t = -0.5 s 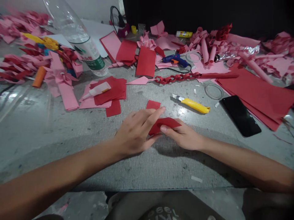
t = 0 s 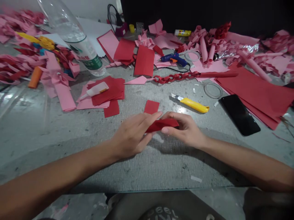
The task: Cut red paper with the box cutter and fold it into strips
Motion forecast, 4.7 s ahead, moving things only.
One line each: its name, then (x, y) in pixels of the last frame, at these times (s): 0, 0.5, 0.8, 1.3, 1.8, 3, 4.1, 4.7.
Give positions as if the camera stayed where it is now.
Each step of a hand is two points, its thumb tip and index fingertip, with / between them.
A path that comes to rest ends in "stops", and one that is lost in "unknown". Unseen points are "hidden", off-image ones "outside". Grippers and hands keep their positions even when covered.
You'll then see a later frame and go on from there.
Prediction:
red paper piece, creased lengthwise: (161, 125) (160, 124) (161, 128) (158, 130) (156, 125) (154, 123) (158, 120) (154, 124)
left hand: (152, 131)/(164, 114) (154, 137)/(164, 113) (156, 140)/(166, 116) (154, 132)/(160, 116) (159, 138)/(158, 117) (155, 128)/(156, 120) (153, 121)/(150, 131) (156, 128)/(154, 131)
right hand: (159, 131)/(161, 128) (160, 143)/(158, 126) (160, 140)/(157, 128) (162, 122)/(160, 120) (161, 122)/(158, 122) (160, 126)/(157, 126) (164, 117)/(162, 124) (161, 121)/(161, 129)

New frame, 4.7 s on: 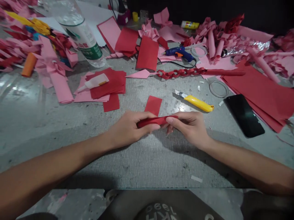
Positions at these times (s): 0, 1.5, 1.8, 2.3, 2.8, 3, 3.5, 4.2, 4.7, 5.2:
red paper piece, creased lengthwise: (158, 121) (162, 125) (162, 125) (162, 124) (162, 123) (163, 123) (162, 129) stops
left hand: (160, 125)/(157, 128) (160, 125)/(150, 135) (159, 125)/(149, 136) (158, 125)/(147, 136) (160, 125)/(151, 135) (159, 125)/(150, 134) (159, 131)/(153, 135) (159, 132)/(152, 132) (157, 129)/(151, 132) (157, 131)/(153, 134)
right hand: (166, 118)/(165, 127) (164, 125)/(163, 129) (164, 125)/(163, 130) (165, 123)/(165, 130) (165, 122)/(165, 128) (165, 122)/(164, 128) (160, 132)/(161, 133) (165, 131)/(163, 134) (166, 129)/(166, 133) (164, 132)/(161, 134)

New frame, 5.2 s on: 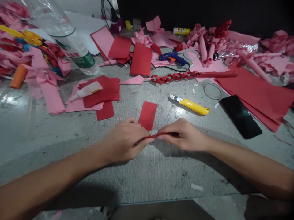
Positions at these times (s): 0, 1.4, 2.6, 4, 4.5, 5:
red paper piece, creased lengthwise: (155, 136) (157, 126) (155, 122) (155, 128) (152, 128) (156, 136)
small flat red paper rectangle: (147, 116) (147, 116) (147, 116) (147, 116) (147, 103) (156, 107)
yellow box cutter: (191, 106) (191, 106) (191, 106) (191, 106) (186, 100) (164, 107)
left hand: (152, 139)/(147, 142) (146, 129)/(141, 138) (144, 125)/(142, 132) (143, 127)/(145, 129) (141, 128)/(147, 128) (145, 133)/(152, 133)
right hand: (158, 139)/(156, 141) (162, 129)/(164, 132) (160, 128)/(160, 130) (161, 134)/(158, 128) (177, 107)/(173, 95) (166, 110)/(162, 108)

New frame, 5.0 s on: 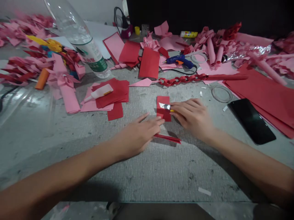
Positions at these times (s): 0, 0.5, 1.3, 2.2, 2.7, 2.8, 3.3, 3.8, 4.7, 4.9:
red paper piece, creased lengthwise: (163, 137) (161, 140) (161, 132) (166, 147) (162, 135) (161, 135) (163, 140) (165, 146) (157, 150) (157, 149)
yellow box cutter: (172, 109) (181, 111) stops
left hand: (152, 134)/(160, 134) (157, 138)/(159, 140) (157, 131)/(158, 134) (155, 132)/(162, 134) (165, 137)/(159, 125) (166, 139)/(160, 127) (157, 132)/(161, 122) (154, 133)/(158, 121) (156, 132)/(157, 128) (158, 134)/(152, 131)
right hand: (174, 112)/(169, 110) (164, 148)/(161, 139) (168, 136)/(162, 137) (166, 150)/(157, 138) (162, 150)/(156, 129) (162, 151)/(156, 130) (167, 141)/(159, 126) (166, 140)/(157, 125) (162, 154)/(159, 148) (162, 152)/(159, 146)

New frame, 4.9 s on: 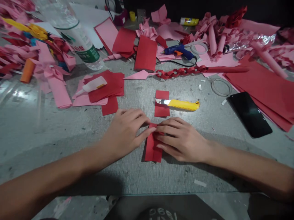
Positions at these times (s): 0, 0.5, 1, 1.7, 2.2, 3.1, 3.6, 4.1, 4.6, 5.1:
red paper piece, creased lengthwise: (153, 144) (154, 146) (160, 145) (164, 149) (149, 142) (155, 142) (158, 143) stops
left hand: (154, 129)/(149, 126) (154, 132)/(155, 126) (156, 134)/(158, 124) (159, 143)/(158, 143) (150, 128)/(151, 131) (146, 129)/(155, 130) (147, 132)/(156, 133) (150, 132)/(155, 133) (153, 136)/(155, 133) (154, 135)/(154, 134)
right hand: (159, 146)/(156, 141) (159, 141)/(155, 137) (163, 135)/(158, 133) (164, 131)/(159, 132) (162, 141)/(157, 142) (164, 139)/(160, 142) (167, 136)/(159, 138) (166, 134)/(162, 138) stops

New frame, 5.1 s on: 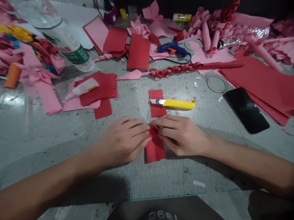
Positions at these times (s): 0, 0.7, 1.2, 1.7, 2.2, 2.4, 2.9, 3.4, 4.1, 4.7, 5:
left hand: (149, 138)/(150, 136) (148, 136)/(148, 134) (148, 137)/(149, 134) (150, 138)/(151, 135) (148, 143)/(148, 140) (144, 146)/(150, 138) (148, 139)/(151, 134) stops
right hand: (161, 136)/(158, 139) (160, 136)/(155, 137) (160, 136)/(155, 138) (160, 136)/(156, 139) (161, 135)/(156, 137) (162, 132)/(156, 132) (160, 133)/(156, 130) (161, 130)/(156, 127) (160, 135)/(155, 133) stops

